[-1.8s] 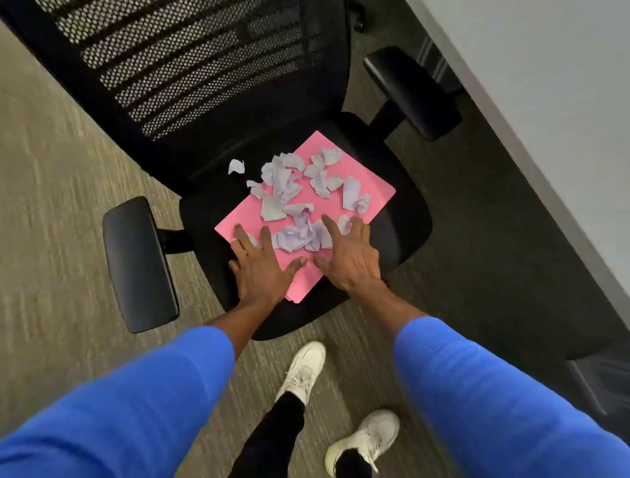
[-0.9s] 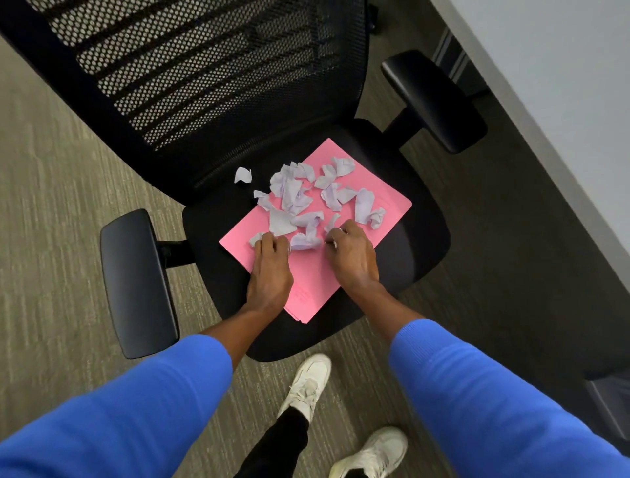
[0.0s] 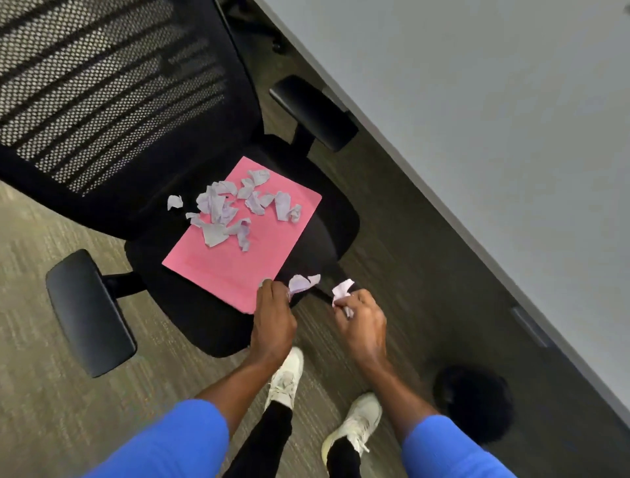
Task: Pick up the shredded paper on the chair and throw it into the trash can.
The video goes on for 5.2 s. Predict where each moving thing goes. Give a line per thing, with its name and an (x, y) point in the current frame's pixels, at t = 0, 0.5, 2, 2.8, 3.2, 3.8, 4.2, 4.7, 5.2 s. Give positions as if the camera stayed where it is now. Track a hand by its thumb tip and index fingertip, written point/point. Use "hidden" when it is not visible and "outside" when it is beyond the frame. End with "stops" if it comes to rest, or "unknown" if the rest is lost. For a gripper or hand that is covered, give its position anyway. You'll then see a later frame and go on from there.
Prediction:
bunch of white paper scraps: (301, 284) (443, 367) (479, 394) hidden hidden hidden hidden hidden hidden
bunch of white paper scraps: (343, 293) (456, 390) hidden hidden hidden hidden hidden hidden hidden
bunch of white paper scraps: (222, 231) (222, 231) (222, 231) (222, 231) (222, 231) (237, 227) (234, 223) (236, 228) (313, 264)
bunch of white paper scraps: (285, 207) (285, 207) (285, 207) (285, 207) (285, 207) (274, 200) (262, 204) (283, 222) (356, 276)
left hand: (279, 301)/(286, 301) (414, 377)/(428, 370) (491, 413)/(476, 404) (369, 316)/(364, 323) (281, 243)/(265, 243) (251, 232)/(222, 208) (237, 238)/(235, 231) (228, 241)/(229, 243) (305, 278)/(303, 282)
right hand: (337, 310)/(335, 305) (451, 408)/(449, 396) (484, 413)/(498, 408) (383, 319)/(383, 303) (308, 255)/(320, 226) (253, 219)/(264, 190) (255, 215)/(257, 200) (273, 222)/(280, 223) (350, 279)/(353, 279)

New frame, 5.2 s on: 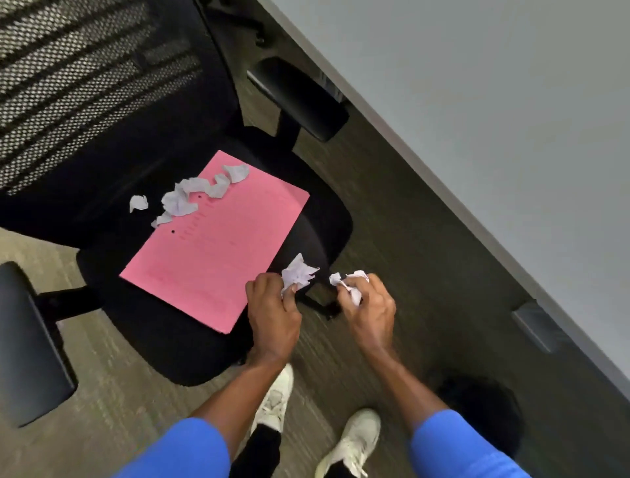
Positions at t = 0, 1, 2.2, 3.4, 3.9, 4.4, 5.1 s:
bunch of white paper scraps: (298, 272) (501, 413) hidden hidden hidden hidden hidden
bunch of white paper scraps: (348, 284) (516, 457) hidden hidden hidden hidden hidden
bunch of white paper scraps: (177, 202) (177, 202) (177, 202) (177, 202) (172, 201) (178, 202) (187, 219)
bunch of white paper scraps: (225, 180) (225, 180) (225, 180) (225, 180) (214, 188) (198, 195) (250, 234)
left hand: (289, 289)/(286, 294) (481, 421)/(481, 413) (474, 408)/(466, 404) (190, 208)/(136, 213) (185, 198)/(141, 187) (170, 208)/(167, 208) (176, 221)/(177, 221)
right hand: (341, 289)/(345, 289) (515, 450)/(518, 461) (483, 419)/(478, 415) (237, 225)/(250, 179) (197, 200)/(201, 165) (196, 198)/(198, 189) (251, 236)/(246, 234)

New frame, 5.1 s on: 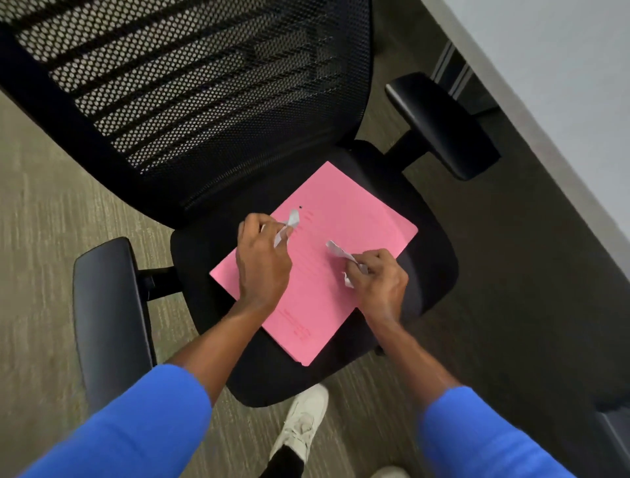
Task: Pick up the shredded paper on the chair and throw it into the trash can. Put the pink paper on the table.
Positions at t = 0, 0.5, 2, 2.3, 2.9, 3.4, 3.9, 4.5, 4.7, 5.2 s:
bunch of white paper scraps: (286, 228) (412, 327) outside outside outside outside hidden hidden hidden hidden
bunch of white paper scraps: (345, 259) (446, 380) hidden hidden hidden hidden hidden hidden hidden hidden
pink paper folder: (315, 258) (315, 258) (315, 258) (315, 258) (315, 258) (315, 258) (315, 258) (323, 268) (330, 290) (430, 417)
left hand: (285, 232)/(283, 232) (421, 339)/(422, 338) outside outside outside (413, 390)/(408, 400) (299, 251)/(285, 263) (275, 250)/(257, 244) (278, 265)/(267, 270) (350, 395)/(320, 397)
right hand: (351, 264)/(346, 261) (442, 383)/(445, 382) outside outside outside (461, 430)/(460, 421) (370, 323)/(376, 317) (352, 315)/(367, 306) (375, 339)/(388, 326) outside

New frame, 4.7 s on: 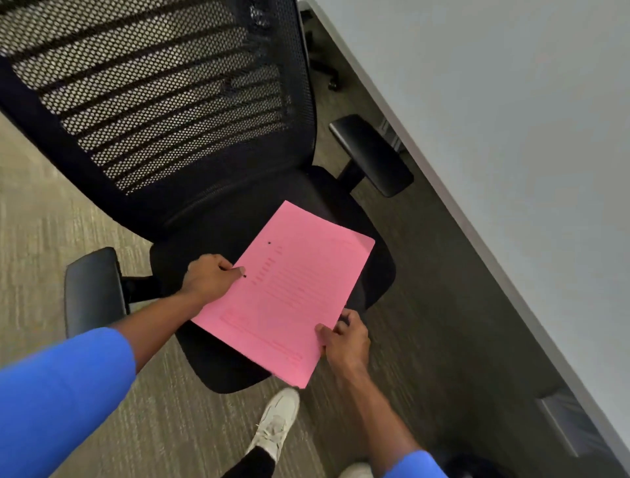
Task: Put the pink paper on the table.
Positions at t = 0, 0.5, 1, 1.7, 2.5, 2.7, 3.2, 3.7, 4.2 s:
pink paper folder: (288, 290) (355, 379) (534, 460) (627, 306) outside outside outside outside outside
left hand: (243, 269)/(234, 274) (288, 355)/(265, 359) (408, 454)/(408, 380) (498, 285)/(503, 228) (574, 99)/(581, 69) (603, 86)/(605, 61) outside (629, 39)/outside outside/(629, 24)
right hand: (322, 326)/(333, 315) (409, 462)/(427, 444) outside outside outside outside outside outside outside

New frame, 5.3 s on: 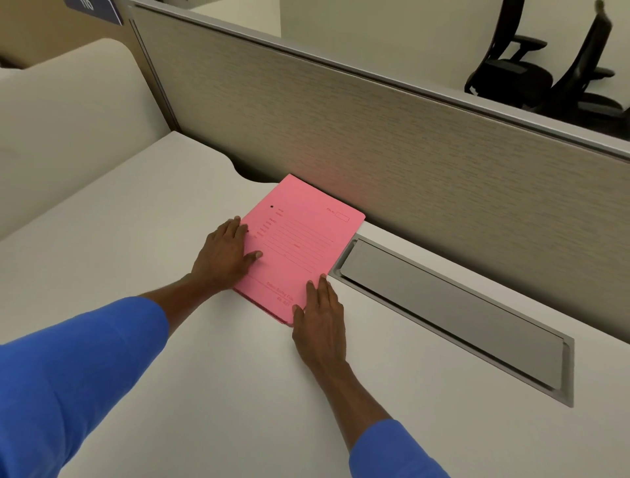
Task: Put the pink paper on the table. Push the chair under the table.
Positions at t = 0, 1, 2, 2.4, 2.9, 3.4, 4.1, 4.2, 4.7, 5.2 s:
left hand: (259, 252)/(243, 226) outside unknown
right hand: (297, 307)/(313, 283) outside unknown

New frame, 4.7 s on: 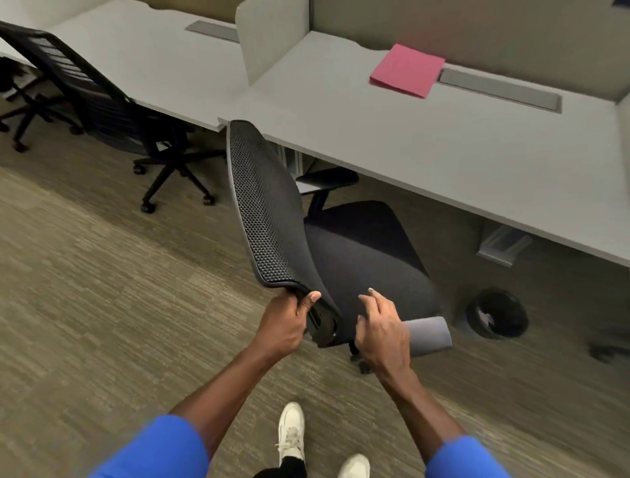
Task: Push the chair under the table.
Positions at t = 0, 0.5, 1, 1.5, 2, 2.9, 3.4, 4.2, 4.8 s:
black mesh-back office chair: (315, 258) (343, 273) (348, 282) (360, 287) (366, 278) (383, 236) (385, 223) (391, 217) (390, 215)
left hand: (315, 289)/(307, 298) (375, 347)/(388, 317) (284, 254)/(272, 245) (301, 254)/(287, 225) (319, 238)/(301, 214) (368, 168)/(346, 156) (373, 147)/(353, 137) (377, 134)/(356, 128) (379, 132)/(357, 126)
right hand: (362, 320)/(362, 298) (335, 309)/(352, 290) (398, 310)/(415, 306) (465, 305)/(464, 310) (486, 280)/(479, 286) (503, 192)/(501, 203) (500, 168)/(499, 183) (504, 156)/(501, 170) (501, 158)/(501, 170)

